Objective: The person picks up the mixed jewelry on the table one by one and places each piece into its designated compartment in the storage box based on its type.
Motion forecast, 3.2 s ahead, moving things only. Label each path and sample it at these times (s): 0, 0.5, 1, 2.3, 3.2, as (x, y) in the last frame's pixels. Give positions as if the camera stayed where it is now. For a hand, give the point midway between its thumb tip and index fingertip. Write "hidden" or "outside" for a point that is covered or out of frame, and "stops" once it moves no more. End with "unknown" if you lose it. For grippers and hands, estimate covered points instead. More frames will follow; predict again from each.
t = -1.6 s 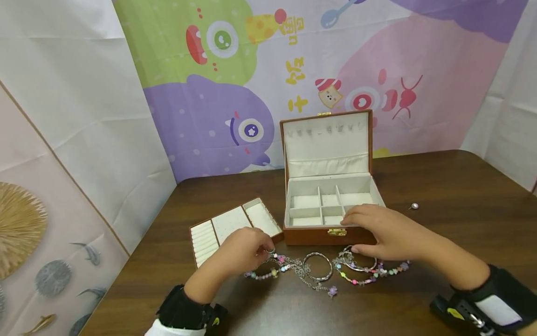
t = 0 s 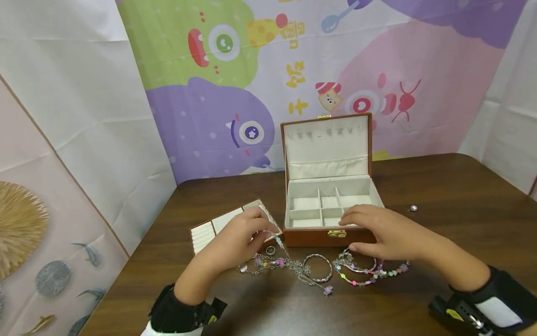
pastel bead and silver chain necklace: (282, 260) (287, 248) (294, 222) (329, 207) (312, 181)
left hand: (270, 229) (285, 202) (296, 177) (300, 198) (290, 188)
right hand: (339, 232) (320, 226) (304, 238) (352, 172) (307, 123)

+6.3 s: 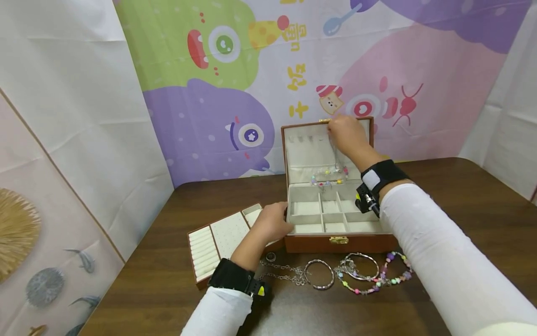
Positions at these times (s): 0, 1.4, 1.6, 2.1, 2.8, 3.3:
pastel bead and silver chain necklace: (329, 174) (332, 151) (333, 151) (334, 173) (336, 157) (332, 144)
left hand: (287, 213) (288, 214) (288, 214) (283, 208) (302, 164) (304, 167)
right hand: (324, 133) (318, 186) (319, 181) (323, 169) (327, 144) (325, 127)

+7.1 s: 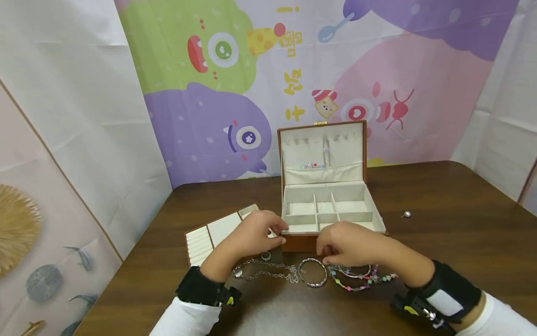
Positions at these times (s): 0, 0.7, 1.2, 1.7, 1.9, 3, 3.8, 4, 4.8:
plain silver bangle: (313, 273) (310, 273) (307, 269) (308, 235) (310, 227) (318, 198) (342, 187) (350, 189) (353, 206)
left hand: (283, 231) (283, 233) (284, 232) (294, 226) (293, 223) (303, 194) (329, 180) (336, 183) (338, 195)
right hand: (318, 253) (318, 277) (313, 269) (318, 237) (318, 229) (367, 196) (364, 205) stops

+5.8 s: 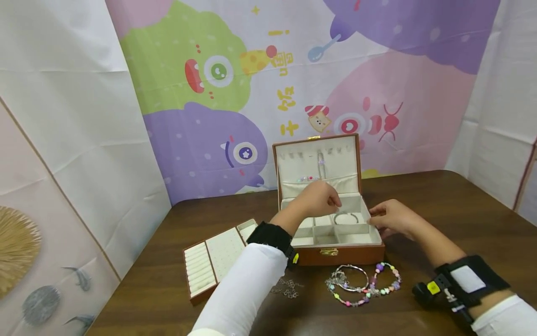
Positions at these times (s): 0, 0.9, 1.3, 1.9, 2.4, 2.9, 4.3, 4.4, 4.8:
silver chain necklace with pendant: (287, 287) (287, 287) (287, 287) (279, 295) (278, 298) (263, 298) (287, 272) (296, 270) (317, 255)
left hand: (333, 206) (286, 247) (275, 258) (280, 279) (278, 273) (278, 252) (295, 227) (301, 234) (294, 232)
right hand: (360, 216) (360, 220) (355, 220) (334, 232) (328, 239) (322, 243) (315, 215) (317, 214) (323, 204)

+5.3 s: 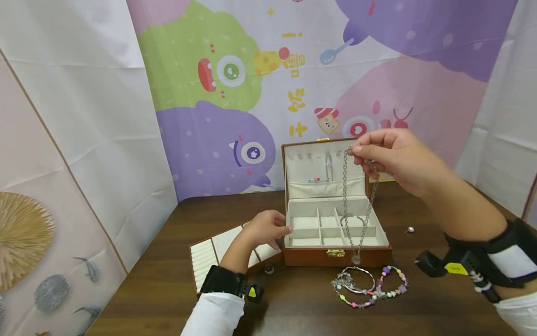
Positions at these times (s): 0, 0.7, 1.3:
silver chain necklace with pendant: (357, 204) (356, 163) hidden
right hand: (344, 155) (345, 113) unknown

